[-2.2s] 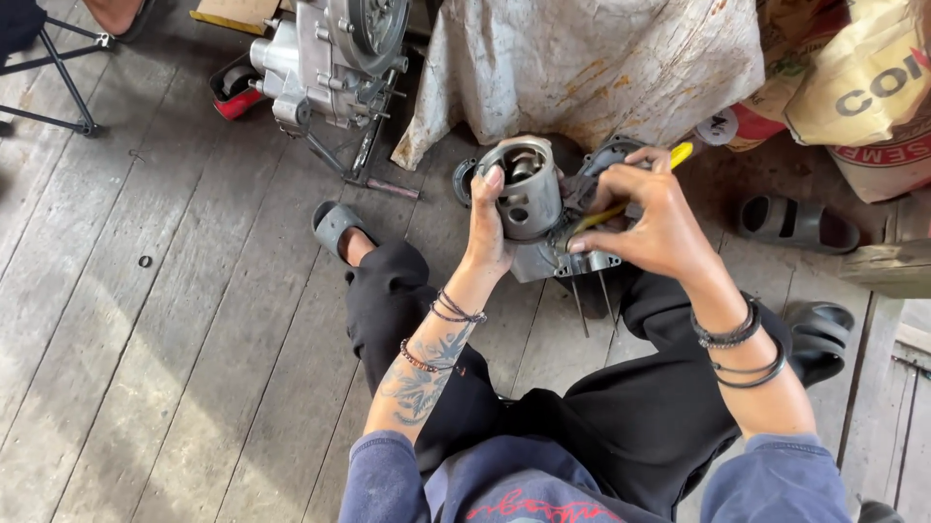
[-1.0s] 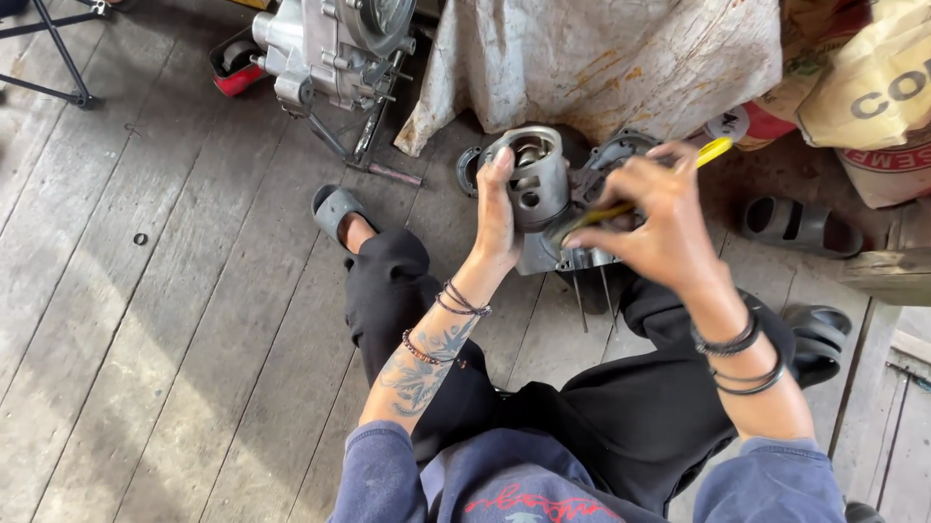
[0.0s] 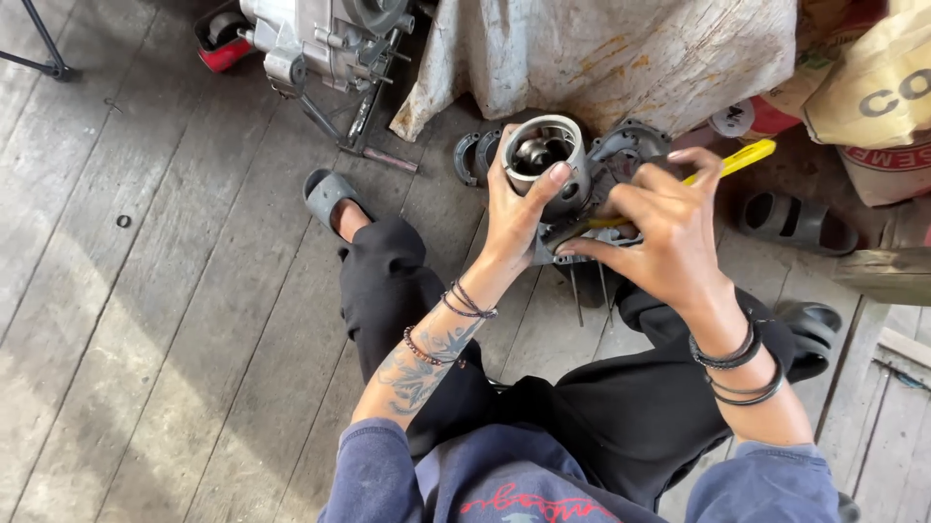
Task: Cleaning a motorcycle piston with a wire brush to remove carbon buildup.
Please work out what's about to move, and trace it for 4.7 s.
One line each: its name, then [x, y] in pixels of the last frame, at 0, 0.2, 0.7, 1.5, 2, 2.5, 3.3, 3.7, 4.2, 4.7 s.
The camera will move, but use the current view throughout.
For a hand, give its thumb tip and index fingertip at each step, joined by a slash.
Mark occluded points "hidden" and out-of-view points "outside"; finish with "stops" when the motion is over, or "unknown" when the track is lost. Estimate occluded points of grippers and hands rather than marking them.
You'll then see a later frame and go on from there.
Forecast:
silver metal piston: [547, 166] [548, 162] [545, 173] [552, 180] [548, 181] [572, 167] [555, 171] [549, 169] stops
yellow-handled wire brush: [659, 196] [689, 182] [692, 184] [673, 183] [664, 185] [714, 159] [683, 169] [666, 175] [658, 184] [656, 181]
left hand: [565, 172]/[552, 138] [565, 171]/[552, 133] [540, 168]/[557, 137] [538, 160]/[568, 142] [529, 157]/[557, 143] [536, 154]/[567, 131] [564, 161]/[563, 150] [562, 144]/[556, 136] [563, 158]/[559, 135] [561, 168]/[542, 148]
right hand: [560, 249]/[609, 223] [577, 228]/[630, 196] [590, 233]/[638, 204] [597, 239]/[632, 198] [590, 243]/[623, 203] [626, 198]/[662, 175] [591, 223]/[632, 187] [586, 224]/[621, 189] [577, 241]/[614, 201] [560, 234]/[606, 206]

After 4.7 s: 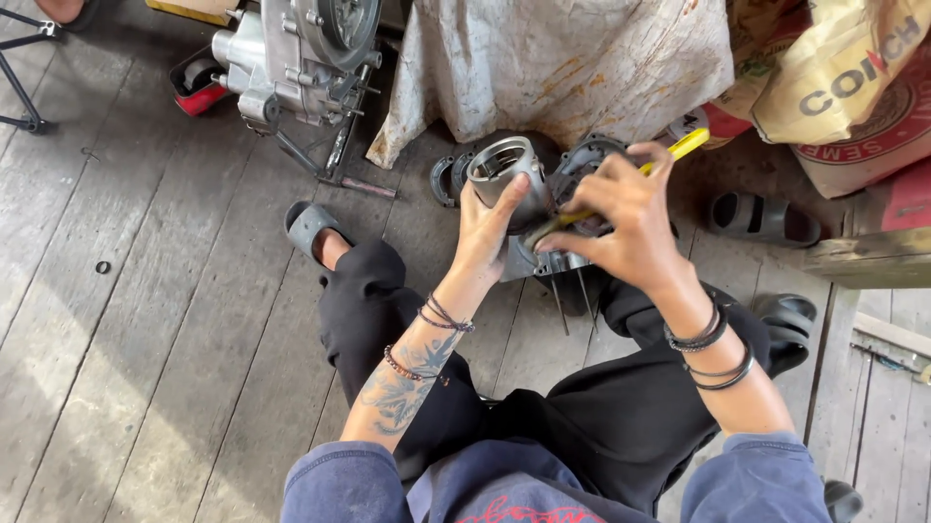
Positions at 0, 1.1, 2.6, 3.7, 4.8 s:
yellow-handled wire brush: [617, 189] [630, 174] [677, 158] [617, 191] [612, 188]
left hand: [527, 182]/[510, 165] [514, 161]/[508, 159] [482, 154]/[521, 162] [550, 193]/[514, 146] [542, 190]/[491, 144]
right hand: [532, 245]/[572, 216] [548, 224]/[584, 189] [614, 192]/[634, 162] [538, 249]/[584, 207] [509, 245]/[561, 215]

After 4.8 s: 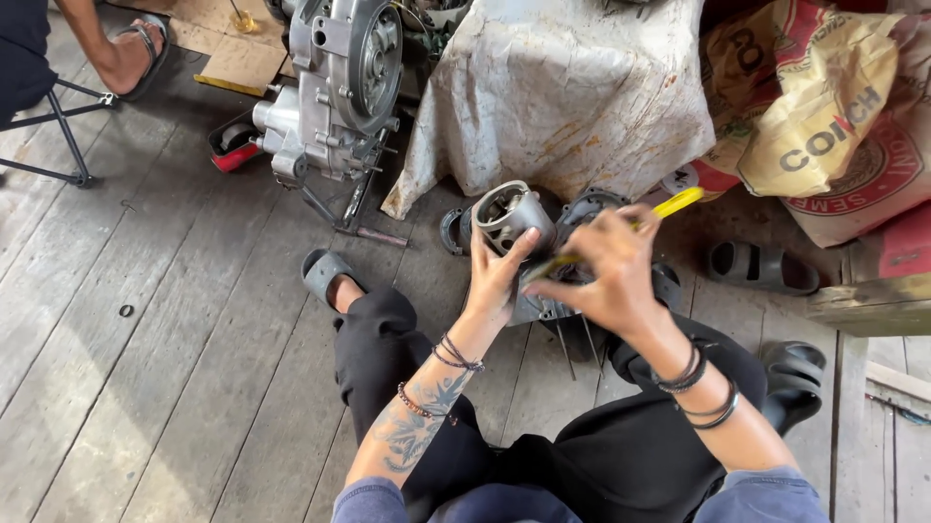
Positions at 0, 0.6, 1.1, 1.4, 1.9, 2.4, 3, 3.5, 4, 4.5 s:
silver metal piston: [514, 221] [518, 218] [520, 217] [521, 220] [525, 229] [527, 233] stops
yellow-handled wire brush: [611, 237] [603, 240] [628, 228] [630, 229] [627, 228] [640, 225] [636, 226] [605, 253] [641, 234] [634, 235]
left hand: [548, 238]/[502, 198] [540, 221]/[520, 208] [540, 215]/[521, 203] [537, 214]/[522, 204] [533, 213]/[516, 205] [544, 238]/[526, 217] [550, 247]/[532, 210] [550, 257]/[532, 214] [543, 246]/[534, 223] [548, 265]/[527, 216]
right hand: [518, 288]/[565, 261] [518, 293]/[562, 266] [534, 284]/[584, 246] [537, 283]/[584, 247] [546, 281]/[589, 243] [548, 277]/[595, 241] [557, 283]/[601, 244] [527, 321]/[571, 282] [548, 282]/[598, 251] [543, 292]/[593, 251]

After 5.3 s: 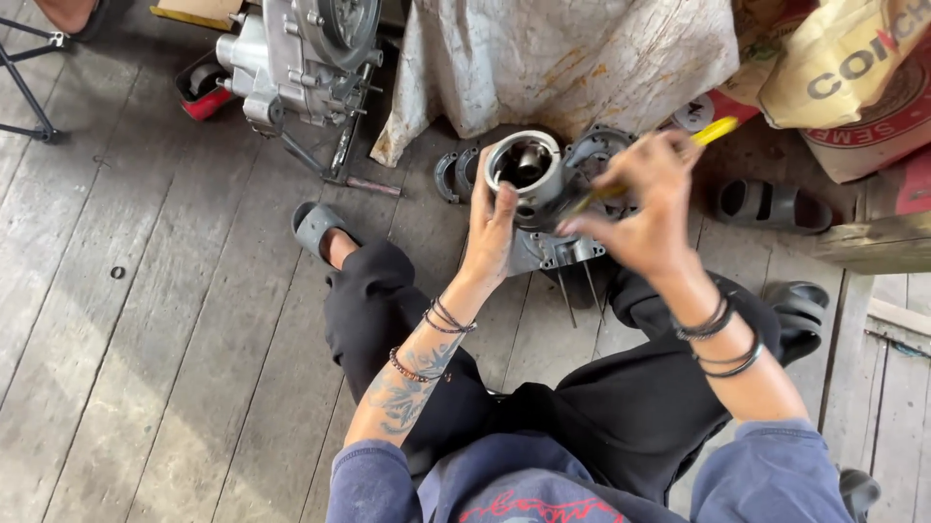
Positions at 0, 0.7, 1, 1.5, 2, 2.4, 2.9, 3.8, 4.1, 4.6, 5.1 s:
silver metal piston: [528, 177] [529, 172] [532, 177] [542, 184] [532, 188] [528, 196] [516, 196] [524, 204] [523, 207] [529, 212] [536, 204]
yellow-handled wire brush: [640, 174] [651, 171] [675, 156] [689, 154] [643, 177] [659, 164] [650, 163] [645, 176] [643, 178] [656, 163] [651, 175]
left hand: [509, 183]/[514, 137] [535, 192]/[518, 137] [540, 195]/[523, 141] [552, 205]/[532, 146] [516, 193]/[529, 144] [507, 192]/[524, 147] [471, 163]/[513, 148] [509, 191]/[538, 163] [511, 192]/[539, 171] [525, 194]/[549, 181] [544, 196]/[548, 170]
right hand: [548, 239]/[597, 190] [553, 229]/[606, 190] [566, 218]/[628, 177] [576, 210]/[639, 179] [547, 261]/[599, 205] [563, 236]/[612, 188] [559, 234]/[604, 184] [556, 240]/[602, 192] [552, 247]/[602, 196] [566, 235]/[618, 189] [562, 239]/[608, 190]

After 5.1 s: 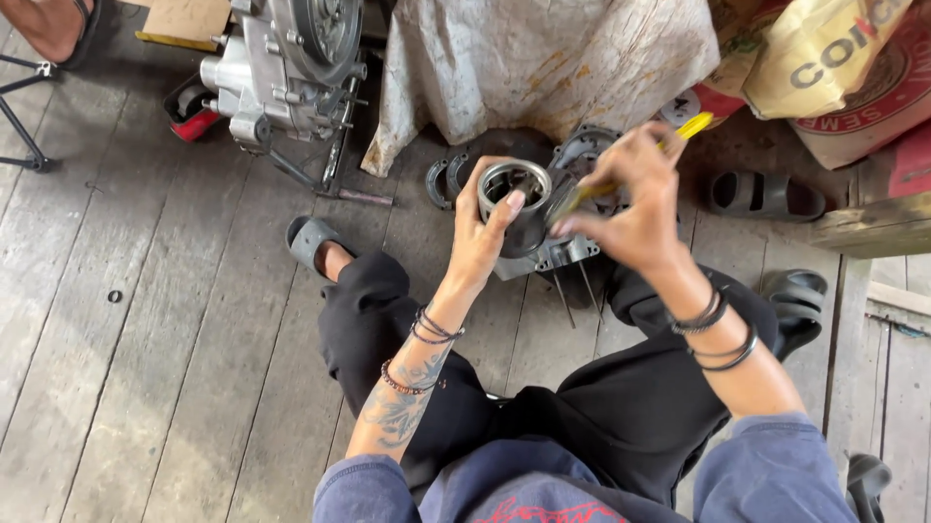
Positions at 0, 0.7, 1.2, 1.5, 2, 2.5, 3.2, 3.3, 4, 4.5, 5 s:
silver metal piston: [516, 205] [521, 186] [523, 185] [524, 182] [518, 181] [512, 180] [503, 179] [495, 178] [506, 188] [510, 199] [530, 211]
yellow-handled wire brush: [628, 170] [626, 169] [625, 169] [634, 162] [625, 175] [617, 181] [631, 157] [618, 173] [614, 181] [616, 184] [633, 185]
left hand: [524, 196]/[527, 169] [524, 191]/[512, 147] [525, 193]/[508, 145] [528, 194]/[508, 141] [522, 190]/[507, 144] [516, 185]/[499, 139] [474, 174]/[487, 136] [461, 173]/[471, 131] [456, 180]/[486, 159] [458, 186]/[491, 157] [497, 220]/[541, 164]
right hand: [544, 238]/[588, 187] [530, 242]/[582, 194] [530, 244]/[585, 198] [541, 233]/[591, 181] [519, 243]/[575, 201] [520, 250]/[572, 203] [538, 225]/[595, 182] [523, 242]/[579, 197] [526, 259]/[572, 206] [528, 277]/[582, 218] [549, 281]/[593, 217]

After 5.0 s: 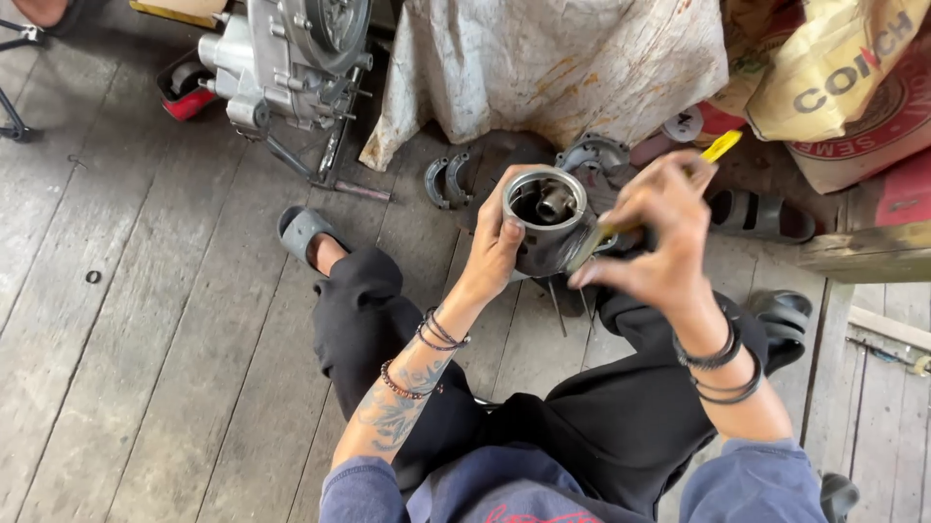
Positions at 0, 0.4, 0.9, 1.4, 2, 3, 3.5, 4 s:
silver metal piston: [545, 218] [545, 222] [530, 214] [530, 217] [514, 209] [529, 219] [510, 216] [507, 213]
yellow-handled wire brush: [652, 198] [678, 173] [626, 203] [629, 198] [601, 214] [623, 190] [608, 198] [583, 221]
left hand: [513, 225]/[558, 171] [503, 194]/[565, 183] [518, 178]/[518, 181] [547, 184]/[523, 178] [492, 164]/[514, 180] [550, 176]/[531, 184] [533, 168]/[507, 173] [527, 168]/[502, 167]
right hand: [561, 289]/[608, 227] [588, 240]/[635, 190] [545, 285]/[597, 230] [552, 250]/[592, 203] [533, 275]/[575, 230] [547, 238]/[584, 202] [523, 263]/[568, 214] [502, 291]/[542, 244]

